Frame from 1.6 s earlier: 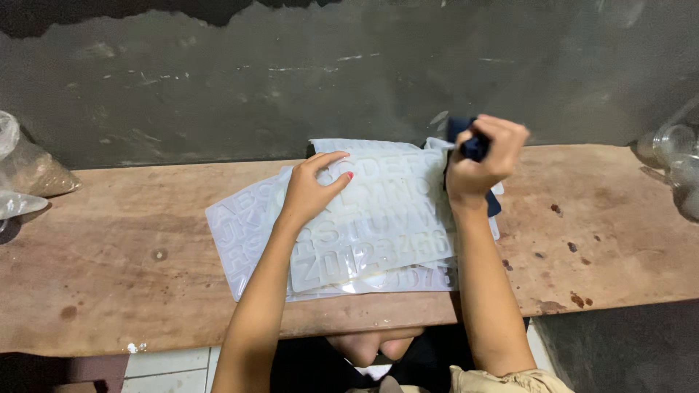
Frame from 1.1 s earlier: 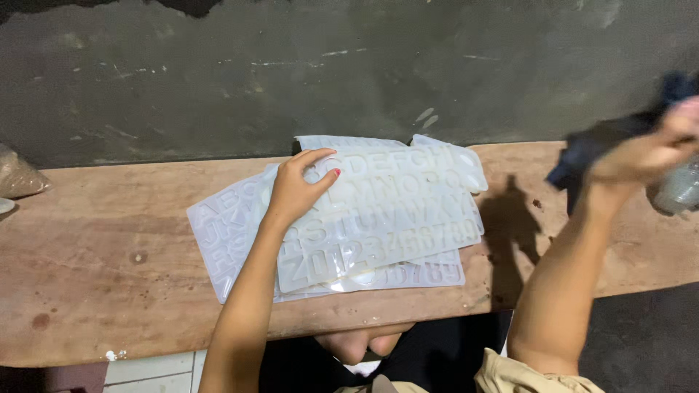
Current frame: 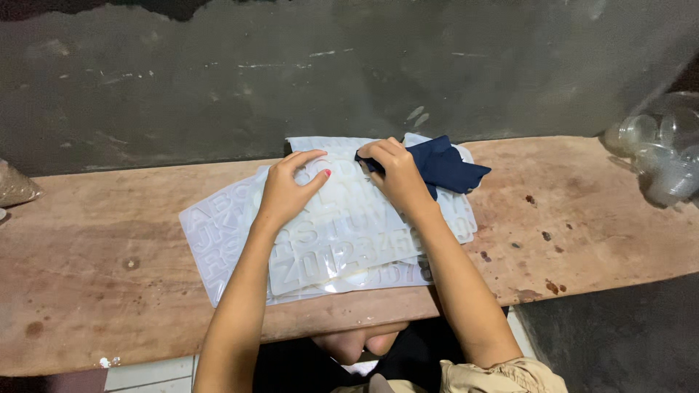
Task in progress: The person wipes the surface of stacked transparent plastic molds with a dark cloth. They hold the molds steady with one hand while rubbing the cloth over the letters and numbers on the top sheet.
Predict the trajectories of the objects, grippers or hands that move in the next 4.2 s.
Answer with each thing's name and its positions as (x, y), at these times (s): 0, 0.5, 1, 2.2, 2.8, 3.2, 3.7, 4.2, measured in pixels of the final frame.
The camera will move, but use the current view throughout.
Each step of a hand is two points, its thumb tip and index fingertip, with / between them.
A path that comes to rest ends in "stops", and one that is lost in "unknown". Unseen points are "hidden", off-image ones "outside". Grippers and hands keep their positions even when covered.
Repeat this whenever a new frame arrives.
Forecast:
right hand: (364, 164)/(358, 157) (367, 161)/(361, 160) (369, 167)/(366, 168) (377, 158)/(372, 157) (381, 157)/(377, 152) (394, 135)/(404, 133) (379, 152)/(386, 142) (382, 160)/(381, 152)

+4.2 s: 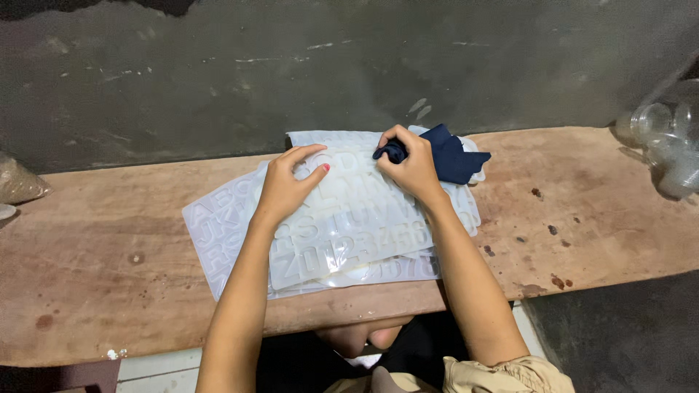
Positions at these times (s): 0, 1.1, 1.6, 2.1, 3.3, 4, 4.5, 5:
right hand: (383, 154)/(382, 146) (367, 155)/(368, 153) (369, 158)/(367, 155) (375, 161)/(374, 152) (383, 155)/(370, 147) (386, 153)/(373, 147) (369, 154)/(364, 156) (379, 173)/(370, 164)

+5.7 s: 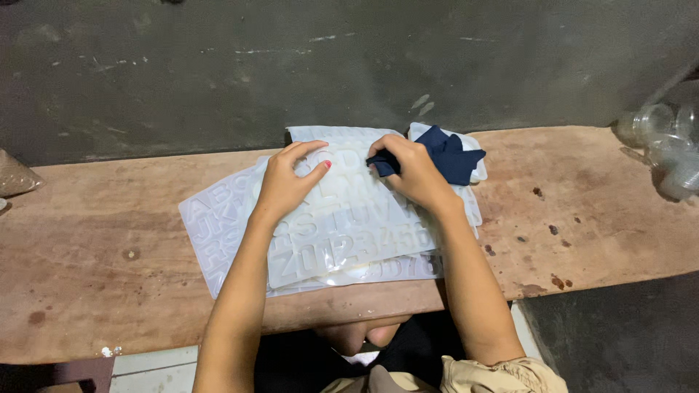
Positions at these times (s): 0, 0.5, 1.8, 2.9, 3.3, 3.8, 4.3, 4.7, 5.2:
dark navy cloth: (443, 156) (447, 158) (473, 164) (464, 160) (463, 159) (464, 163) stops
right hand: (381, 168)/(372, 156) (385, 168)/(376, 159) (409, 147)/(404, 136) (402, 152)/(389, 142) (395, 154)/(386, 145) (397, 161)/(393, 156) (397, 160)/(391, 152) (403, 165)/(390, 158) (410, 159)/(395, 144)

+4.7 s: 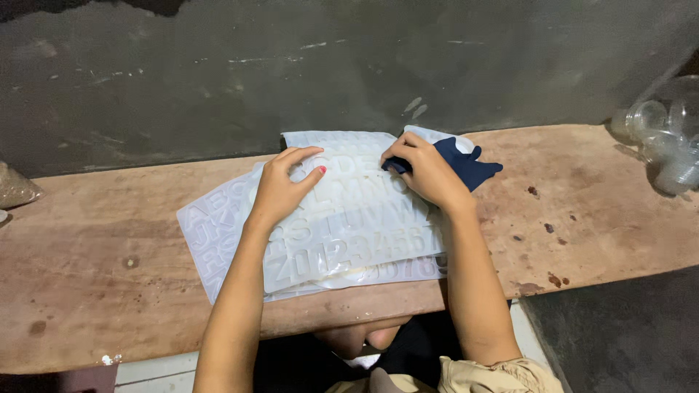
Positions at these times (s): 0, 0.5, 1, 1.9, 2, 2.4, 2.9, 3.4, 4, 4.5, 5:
dark navy cloth: (460, 165) (462, 166) (462, 167) (464, 170) (465, 170) (463, 168) (472, 174) (490, 186) (484, 181) (486, 183) (481, 172)
right hand: (398, 170)/(385, 162) (405, 163)/(390, 148) (402, 167)/(387, 150) (400, 155)/(390, 144) (401, 158)/(389, 145) (392, 163)/(380, 154) (413, 164)/(402, 154) (422, 145)/(422, 137) (419, 164)/(406, 148) (424, 160)/(413, 146) (418, 156)/(410, 149)

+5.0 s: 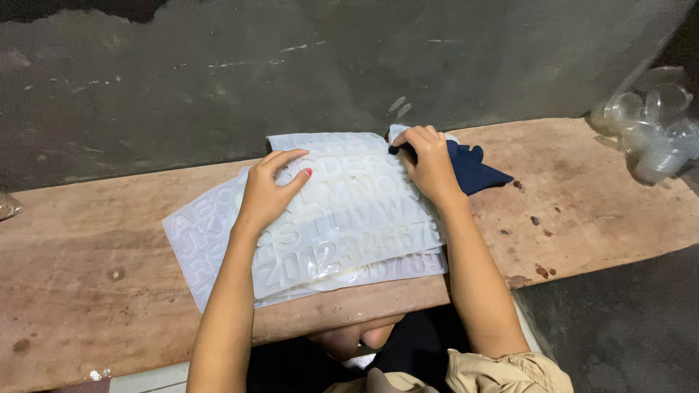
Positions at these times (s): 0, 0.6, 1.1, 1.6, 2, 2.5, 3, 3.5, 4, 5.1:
dark navy cloth: (466, 168) (464, 164) (470, 168) (470, 167) (466, 171) (465, 168) (465, 171) (467, 173) (477, 183) (473, 178)
right hand: (405, 154)/(396, 148) (397, 168)/(393, 159) (413, 168)/(407, 160) (406, 167)/(402, 155) (400, 158)/(399, 148) (397, 157)/(392, 149) (395, 157)/(392, 150) (402, 160)/(400, 152) (420, 156)/(422, 148) (404, 148)/(411, 142)

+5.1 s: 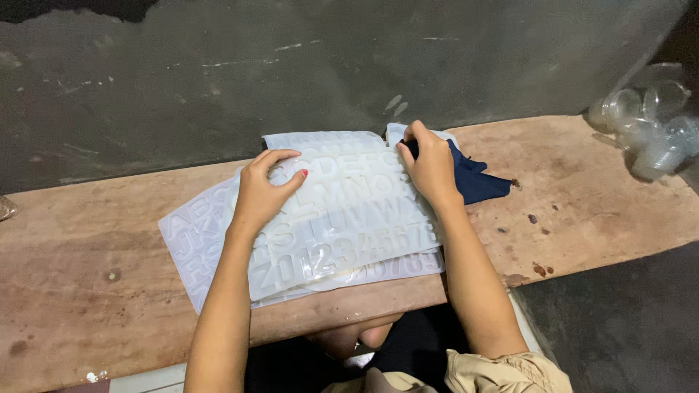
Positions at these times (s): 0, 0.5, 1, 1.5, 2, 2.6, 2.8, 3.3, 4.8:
left hand: (305, 173)/(300, 156) (304, 173)/(300, 156) (303, 172)/(297, 155) (294, 166)/(291, 155) (281, 166)/(285, 157) (285, 168)/(289, 159) stops
right hand: (400, 147)/(407, 141) (407, 155)/(404, 149) (412, 158)/(412, 155) (403, 152)/(399, 148) (408, 162)/(400, 160) (419, 150)/(411, 149) (408, 164)/(403, 153) (409, 156)/(406, 147) (407, 160)/(409, 151)

